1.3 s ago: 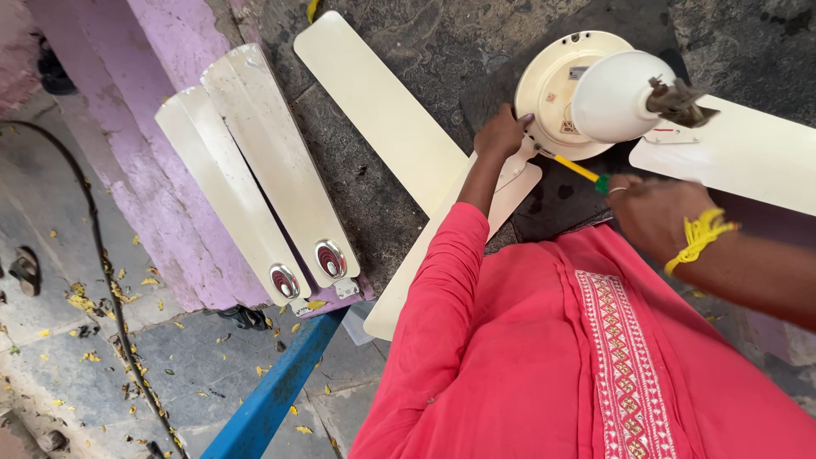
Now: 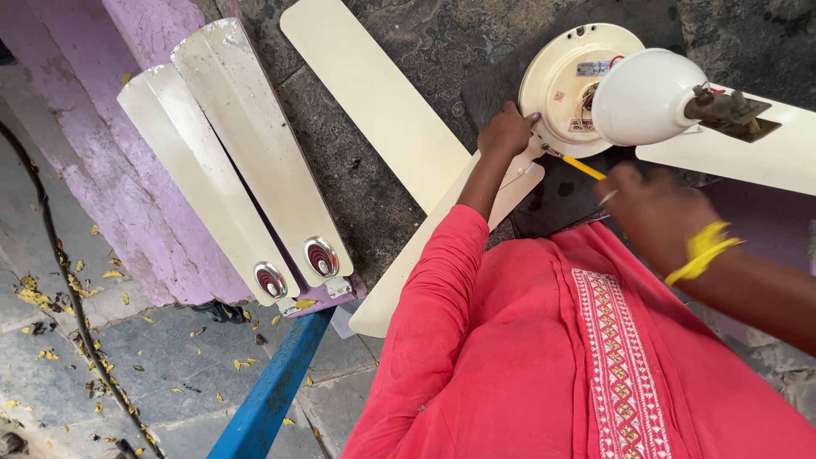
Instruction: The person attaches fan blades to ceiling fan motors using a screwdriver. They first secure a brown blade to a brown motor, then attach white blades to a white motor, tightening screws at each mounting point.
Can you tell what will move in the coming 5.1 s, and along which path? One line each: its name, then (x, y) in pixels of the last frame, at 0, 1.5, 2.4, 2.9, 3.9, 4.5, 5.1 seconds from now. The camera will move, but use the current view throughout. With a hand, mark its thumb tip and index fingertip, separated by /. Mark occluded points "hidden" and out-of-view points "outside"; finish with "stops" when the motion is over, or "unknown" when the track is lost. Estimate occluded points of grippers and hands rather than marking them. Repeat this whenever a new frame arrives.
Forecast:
yellow and green screwdriver: (599, 176) (575, 161) (585, 226) (733, 196) (776, 3) outside (576, 1)
cream fan blade with bracket: (436, 242) (439, 236) (428, 243) (429, 235) (434, 226) (438, 221) (462, 240)
cream ceiling fan motor with white canopy: (587, 92) (587, 92) (587, 92) (587, 92) (614, 85) (594, 83) (593, 81)
left hand: (536, 112)/(514, 115) (540, 112)/(516, 113) (481, 157)/(472, 148) (481, 152)/(474, 141) (503, 141)/(484, 133) (553, 153)/(538, 107) (558, 148)/(542, 125)
right hand: (625, 201)/(620, 185) (605, 187)/(596, 173) (598, 246)/(604, 223) (685, 199)/(734, 178) (733, 71)/(786, 30) (600, 24)/outside (571, 30)/(575, 13)

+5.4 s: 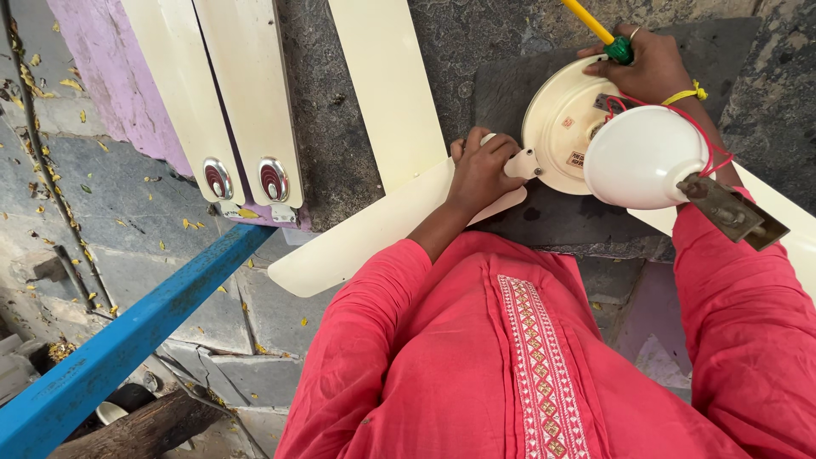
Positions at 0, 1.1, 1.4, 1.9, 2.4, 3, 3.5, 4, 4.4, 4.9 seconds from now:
yellow and green screwdriver: (606, 37) (643, 182) (484, 250) (498, 383) (547, 256) (585, 270) (583, 257) (577, 255) (578, 246) (573, 245)
cream ceiling fan motor with white canopy: (589, 125) (597, 148) stops
small metal screw: hidden (342, 111) (350, 108) (404, 129) (458, 144) (533, 164) (533, 171) stops
left hand: (520, 182)/(516, 154) (354, 115)/(337, 104) (349, 110)/(345, 102) (398, 130)/(404, 123) (520, 170)/(520, 158) (533, 172)/(530, 167) stops
right hand: (584, 63)/(598, 45) (623, 215)/(655, 205) (480, 272)/(503, 259) (477, 356)/(502, 354) (545, 286)/(563, 267) (586, 303)/(605, 295) (587, 287)/(598, 279) (584, 286)/(593, 275) (586, 281)/(594, 266) (583, 275)/(584, 262)

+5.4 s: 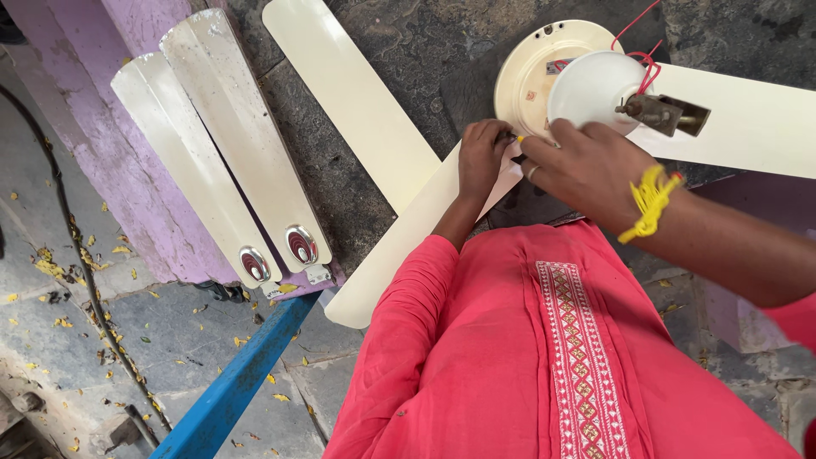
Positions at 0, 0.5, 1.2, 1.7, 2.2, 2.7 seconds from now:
yellow and green screwdriver: (524, 142) hidden hidden (536, 128) (530, 131) (529, 135)
right hand: (556, 176)/(535, 161) (533, 147)/(520, 127) (536, 133)/(536, 118) (546, 145)/(543, 117) (545, 139)/(552, 104) (540, 148)/(536, 124)

